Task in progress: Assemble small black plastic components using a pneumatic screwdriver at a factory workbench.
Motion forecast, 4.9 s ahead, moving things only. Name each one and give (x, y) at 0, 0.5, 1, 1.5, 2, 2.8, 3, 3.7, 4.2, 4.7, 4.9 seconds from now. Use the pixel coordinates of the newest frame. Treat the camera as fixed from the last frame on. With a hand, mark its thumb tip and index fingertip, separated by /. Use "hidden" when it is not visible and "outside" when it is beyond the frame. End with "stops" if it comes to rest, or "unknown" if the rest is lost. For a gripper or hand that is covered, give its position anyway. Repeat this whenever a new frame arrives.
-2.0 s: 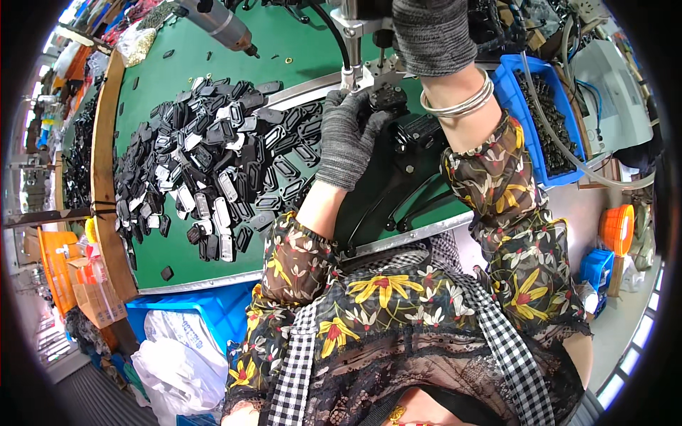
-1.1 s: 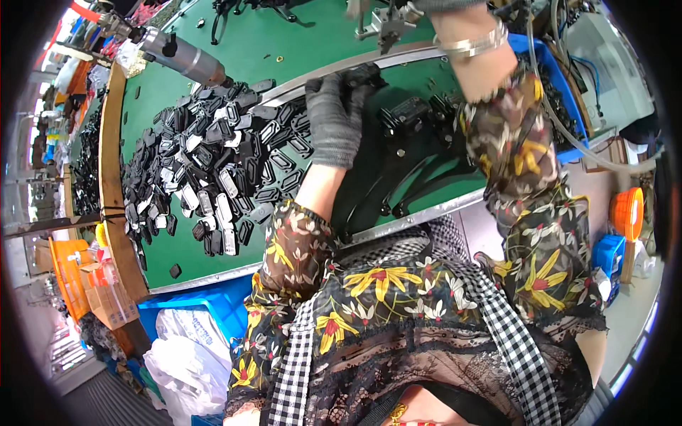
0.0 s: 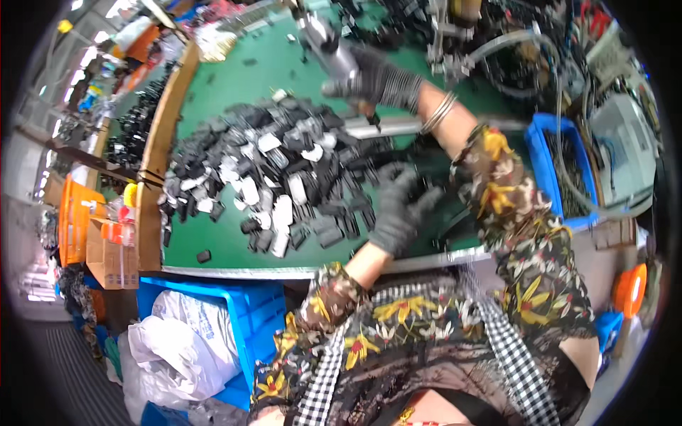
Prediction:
silver pneumatic screwdriver: (336, 59) (454, 131) (459, 134) (451, 137) (458, 153) (452, 157) (452, 161) (453, 148) (446, 85) (352, 56) (352, 56)
black brake lever assembly: (378, 152) (378, 152) (378, 152) (378, 152) (378, 152) (378, 152) (378, 152) (378, 152) (378, 152) (420, 135) (416, 130)
black brake lever assembly: (423, 179) (432, 182) (431, 178) (430, 179) (434, 180) (429, 181) (429, 183) (425, 179) (421, 177) (447, 170) (447, 170)
black brake lever assembly: hidden (523, 199) (523, 199) (523, 199) (523, 199) (523, 199) (523, 199) (523, 199) (513, 200) (506, 200) (494, 203)
left hand: (435, 195)/(427, 171) (438, 195)/(424, 172) (438, 193)/(424, 170) (437, 193)/(423, 171) (439, 193)/(424, 171) (435, 193)/(422, 172) (433, 192)/(422, 173) (430, 188)/(418, 169) (409, 211)/(395, 181) (388, 179)/(380, 149) (389, 172)/(378, 158)
right hand: (319, 98)/(320, 57) (414, 119)/(415, 107) (414, 126)/(419, 97) (413, 120)/(410, 107) (440, 135)/(427, 100) (423, 138)/(422, 111) (420, 141)/(420, 112) (407, 138)/(414, 101) (427, 85)/(434, 56) (496, 211)/(516, 170) (483, 212)/(500, 188)

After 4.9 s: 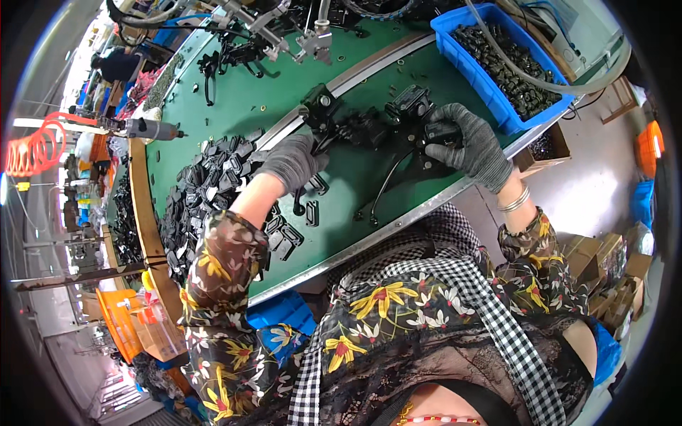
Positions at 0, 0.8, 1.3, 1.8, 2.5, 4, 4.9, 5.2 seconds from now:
black brake lever assembly: (320, 110) (327, 116) (315, 107) (351, 98) (149, 251) hidden hidden hidden
black brake lever assembly: (363, 129) (363, 129) (363, 129) (371, 108) (144, 245) hidden hidden hidden
black brake lever assembly: (409, 108) (398, 66) (393, 84) (392, 90) (154, 217) hidden hidden hidden
black brake lever assembly: (439, 136) (397, 158) (382, 132) (382, 152) (188, 232) hidden hidden hidden
left hand: (322, 161)/(307, 154) (384, 159)/(388, 157) (381, 172)/(367, 161) (362, 168)/(340, 156) (206, 279)/(205, 266) (308, 12)/(292, 2) (343, 8)/outside (325, 46)/(324, 21)
right hand: (428, 154)/(436, 117) (394, 103)/(408, 82) (384, 63)/(383, 57) (395, 59)/(391, 59) (402, 185)/(400, 182) (418, 175)/(418, 163) (416, 184)/(417, 173) (418, 174)/(420, 167)

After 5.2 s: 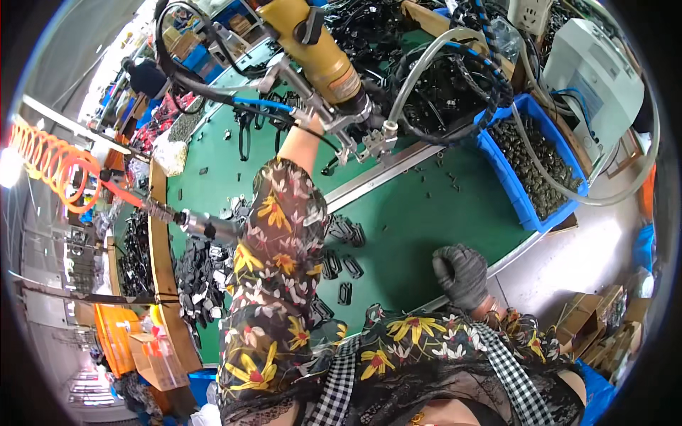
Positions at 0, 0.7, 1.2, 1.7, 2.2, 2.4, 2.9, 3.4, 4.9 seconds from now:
black brake lever assembly: hidden (351, 175) (365, 214) (423, 237) (419, 236) (411, 211) (427, 216) stops
black brake lever assembly: hidden (395, 137) (412, 143) (439, 190) (395, 182) (404, 178) (408, 187) stops
black brake lever assembly: hidden (294, 172) (294, 172) (294, 172) (294, 172) (294, 172) (294, 172) (316, 172) (453, 249)
left hand: (361, 122)/(361, 94) (363, 193)/(339, 162) (354, 195)/(348, 190) (417, 253)/(400, 238) (401, 290)/(416, 276) (403, 267)/(412, 254) (358, 205)/(358, 196) (289, 143)/(285, 149) (317, 141)/(302, 135)
right hand: (438, 263)/(441, 257) (406, 137)/(405, 111) (414, 155)/(423, 131) (440, 200)/(449, 171) (403, 187)/(401, 158) (413, 188)/(410, 159) (421, 182)/(417, 155) (447, 200)/(446, 179) (452, 263)/(468, 230)

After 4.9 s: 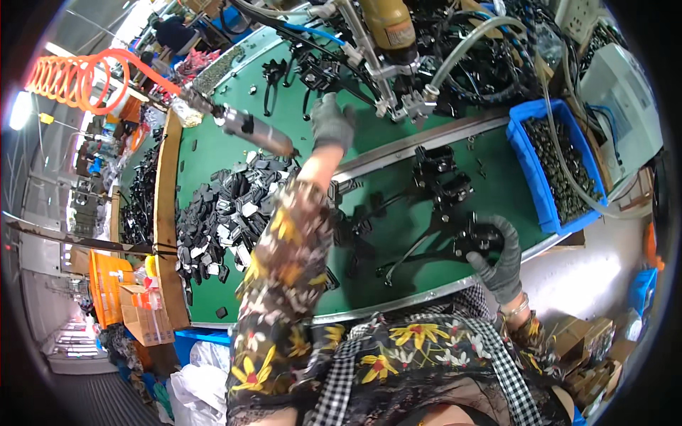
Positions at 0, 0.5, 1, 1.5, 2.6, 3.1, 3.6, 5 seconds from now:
black brake lever assembly: (320, 75) (330, 82) (387, 164) (404, 164) stops
left hand: (353, 108)/(338, 100) (341, 111)/(343, 117) (369, 205)/(365, 197) (372, 217)/(367, 197) (340, 202)/(338, 186) (329, 197)/(329, 180) (330, 193)/(322, 172) (372, 235)/(358, 209)
right hand: (471, 254)/(492, 223) (480, 257)/(501, 222) (470, 244)/(491, 212) (476, 244)/(499, 198) (449, 217)/(453, 197) (473, 223)/(480, 209) (472, 225)/(479, 212) (382, 226)/(385, 217)

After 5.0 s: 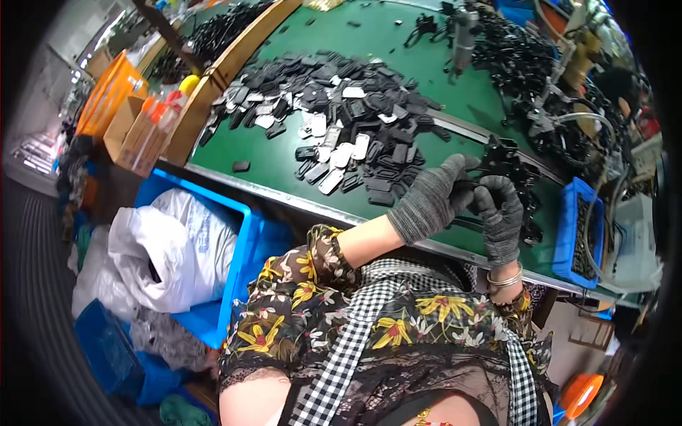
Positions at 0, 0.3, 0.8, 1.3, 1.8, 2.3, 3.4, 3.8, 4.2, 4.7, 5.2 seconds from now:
black brake lever assembly: (499, 157) (499, 157) (499, 157) (499, 157) (499, 157) (499, 157) (503, 165) (510, 165) stops
small black reservoir cap: hidden (333, 105) (359, 119) (500, 174) (509, 201) (517, 172) (502, 162) (504, 159) stops
small black reservoir cap: hidden hidden hidden hidden hidden hidden hidden hidden hidden (320, 128) (438, 136)
left hand: (468, 191)/(473, 163) (351, 116)/(343, 103) (357, 116)/(362, 114) (496, 167)/(495, 166) (504, 198)/(499, 197) (511, 178)/(508, 176) (494, 189)/(492, 152) (495, 161)/(494, 154) (429, 187)/(427, 178) (336, 146)/(324, 133) (427, 119)/(417, 114)
right hand: (480, 190)/(484, 186) (495, 190)/(499, 183) (496, 187)/(498, 178) (518, 174)/(518, 170) (521, 205)/(523, 197) (529, 180)/(533, 172) (513, 156)/(514, 149) (509, 159)/(509, 154) (421, 160)/(426, 147) (425, 138)/(431, 128) (455, 141)/(452, 138)

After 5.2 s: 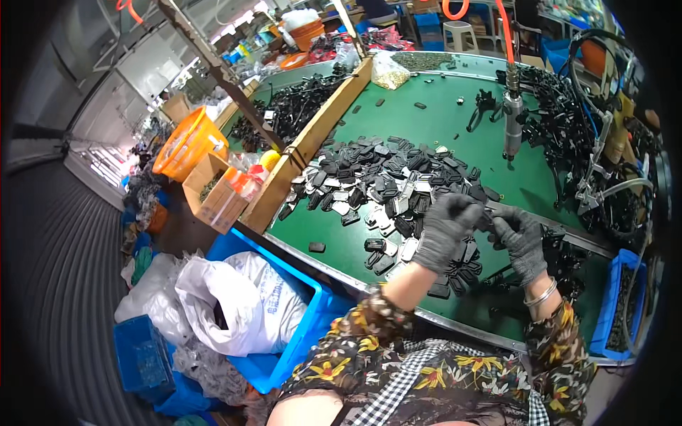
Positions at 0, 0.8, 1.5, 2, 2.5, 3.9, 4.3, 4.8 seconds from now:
small black reservoir cap: (484, 218) (551, 252) (579, 252) (565, 250) hidden hidden (577, 250) (577, 250)
small black reservoir cap: hidden hidden hidden hidden hidden (518, 240) (549, 270) (571, 276)
left hand: (474, 205)/(467, 199) (547, 239)/(548, 239) (542, 259)/(544, 244) (528, 280)/(531, 273) (510, 302)/(520, 291) (515, 237)/(515, 228) (545, 264)/(543, 260) (533, 287)/(539, 275)
right hand: (498, 221)/(496, 218) (569, 247)/(567, 238) (586, 246)/(588, 238) (573, 245)/(578, 242) (512, 241)/(515, 229) (527, 238)/(528, 236) (558, 263)/(562, 256) (581, 272)/(580, 272)

